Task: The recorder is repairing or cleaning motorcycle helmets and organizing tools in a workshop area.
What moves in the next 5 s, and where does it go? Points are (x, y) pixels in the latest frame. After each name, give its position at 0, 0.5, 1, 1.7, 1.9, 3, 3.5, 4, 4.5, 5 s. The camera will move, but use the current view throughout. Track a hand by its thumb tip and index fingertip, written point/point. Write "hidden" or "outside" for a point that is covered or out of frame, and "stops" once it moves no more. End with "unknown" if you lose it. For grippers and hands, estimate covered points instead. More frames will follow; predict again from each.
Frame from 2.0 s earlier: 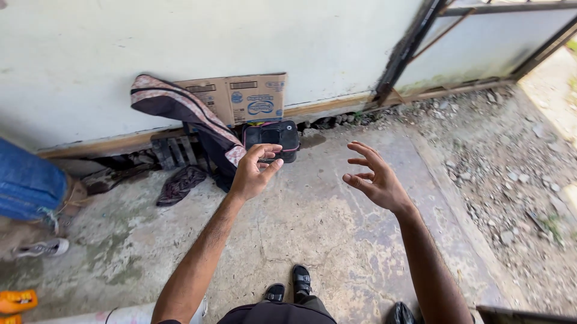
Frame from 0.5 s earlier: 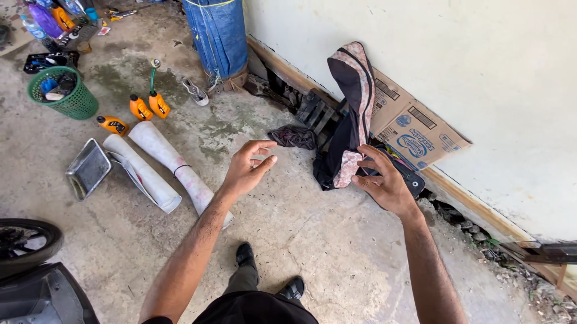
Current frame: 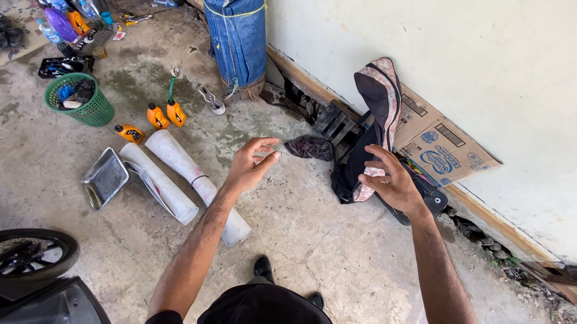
left hand: (278, 154)/(277, 142) (219, 133)/(219, 122) (181, 102)/(177, 92) (159, 34)/(152, 27) (154, 25)/(147, 17) outside outside outside outside outside
right hand: (360, 176)/(367, 147) (294, 142)/(298, 114) (244, 93)/(243, 68) (217, 11)/outside (212, 1)/outside outside outside outside outside outside

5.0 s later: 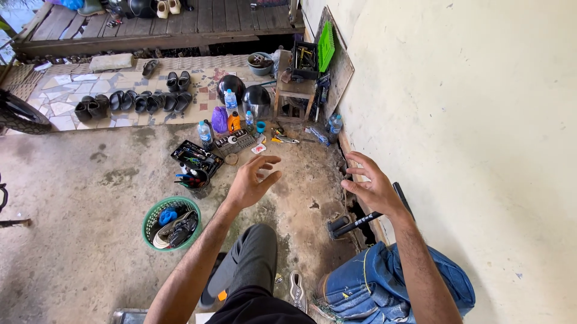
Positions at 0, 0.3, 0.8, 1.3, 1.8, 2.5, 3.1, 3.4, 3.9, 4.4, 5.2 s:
left hand: (280, 174)/(278, 159) (276, 166)/(274, 152) (263, 131)/(262, 119) (242, 92)/(242, 83) (231, 78)/(232, 73) (248, 61)/(249, 56) (278, 35)/(278, 33) (283, 31)/(282, 30) (288, 16)/(288, 15) (290, 10)/(290, 10) (300, 22)/(299, 23)
right hand: (344, 182)/(349, 155) (340, 171)/(345, 145) (318, 133)/(324, 112) (293, 91)/(300, 78) (277, 75)/(286, 65) (291, 56)/(298, 47) (315, 26)/(319, 21) (318, 22)/(321, 19) (317, 13)/(321, 12) (317, 8)/(322, 7) (326, 27)/(330, 31)

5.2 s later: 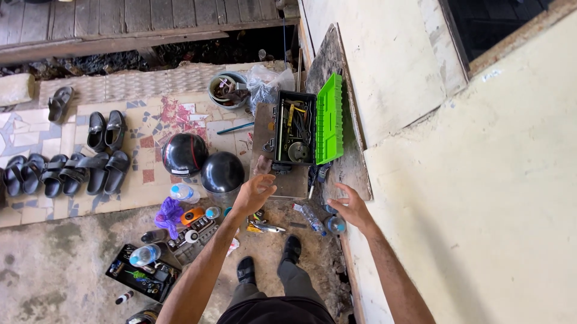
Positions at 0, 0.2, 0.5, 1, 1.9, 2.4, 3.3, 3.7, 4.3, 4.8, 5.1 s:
left hand: (275, 188)/(273, 177) (284, 180)/(281, 171) (289, 173)/(285, 166) (285, 163)/(282, 158) (285, 148)/(277, 141) (292, 143)/(283, 132) (289, 134)/(286, 126) (287, 133)/(285, 125) (285, 135)/(284, 128) (279, 140)/(278, 133) (274, 147)/(271, 140)
right hand: (328, 201)/(337, 184) (333, 188)/(339, 174) (335, 171)/(343, 159) (332, 152)/(347, 144) (320, 159)/(338, 156) (319, 156)/(329, 159) (317, 159)/(316, 159) (317, 160)/(319, 160) (316, 160)/(320, 156) (312, 163)/(316, 159) (309, 169)/(312, 167)

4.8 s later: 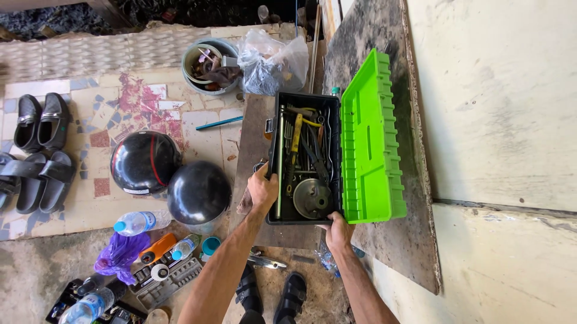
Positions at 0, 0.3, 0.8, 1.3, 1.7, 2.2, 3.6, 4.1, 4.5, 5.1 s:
black toolbox with green lid: (322, 157) (322, 157) (322, 157) (322, 157) (322, 157) (322, 157) (290, 197) (256, 257) outside outside
left hand: (272, 174)/(272, 160) (262, 188)/(258, 173) (264, 205)/(254, 194) (273, 201)/(262, 192) (277, 168)/(270, 142) (294, 137)/(287, 107) (214, 163)/(206, 158) (123, 247)/(115, 247) outside outside
right hand: (330, 214)/(338, 205) (324, 223)/(329, 215) (328, 227)/(334, 219) (334, 230)/(336, 225) (336, 231)/(339, 228) (336, 229)/(345, 224) (344, 238)/(351, 218) (347, 256)/(346, 237) (318, 289)/(312, 264) outside

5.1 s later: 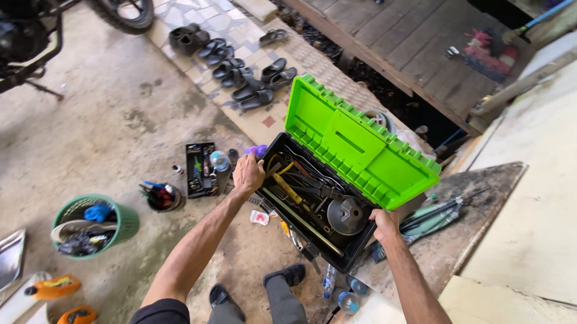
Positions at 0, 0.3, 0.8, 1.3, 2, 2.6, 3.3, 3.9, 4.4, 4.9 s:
black toolbox with green lid: (326, 184) (283, 195) (211, 221) (170, 232) (178, 220) (180, 229) stops
left hand: (263, 161)/(255, 159) (216, 177)/(209, 178) (137, 222)/(132, 224) (106, 255)/(103, 259) (133, 241)/(132, 244) (139, 246)/(137, 249) (142, 241)/(140, 243) (145, 240)/(142, 243) (145, 242)/(141, 244) (154, 227)/(148, 224)
right hand: (370, 215)/(374, 199) (334, 217)/(336, 200) (270, 231)/(271, 220) (227, 225)/(221, 211) (217, 211)/(214, 204) (215, 216)/(211, 208) (213, 210)/(212, 210) (218, 212)/(216, 210) (218, 214)/(216, 206) (211, 216)/(210, 209)

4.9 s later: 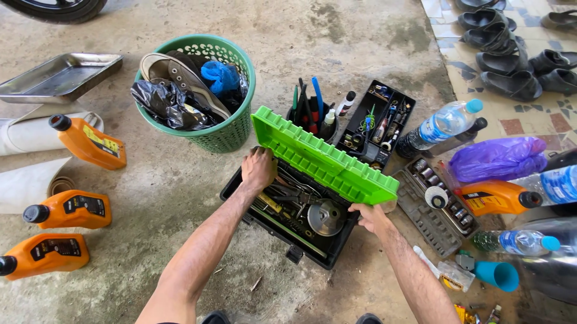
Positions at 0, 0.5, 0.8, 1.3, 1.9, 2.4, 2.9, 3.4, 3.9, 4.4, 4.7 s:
black toolbox with green lid: (300, 196) (314, 150) stops
left hand: (275, 163)/(269, 151) (322, 201)/(320, 196) (352, 227)/(350, 219) (412, 220)/(408, 209) (469, 221)/(470, 207) (530, 246)/(534, 233) outside outside outside outside outside
right hand: (350, 210)/(353, 196) (375, 210)/(379, 191) (400, 218)/(409, 191) (441, 226)/(450, 192) (500, 251)/(506, 223) (564, 283)/outside outside outside outside outside outside

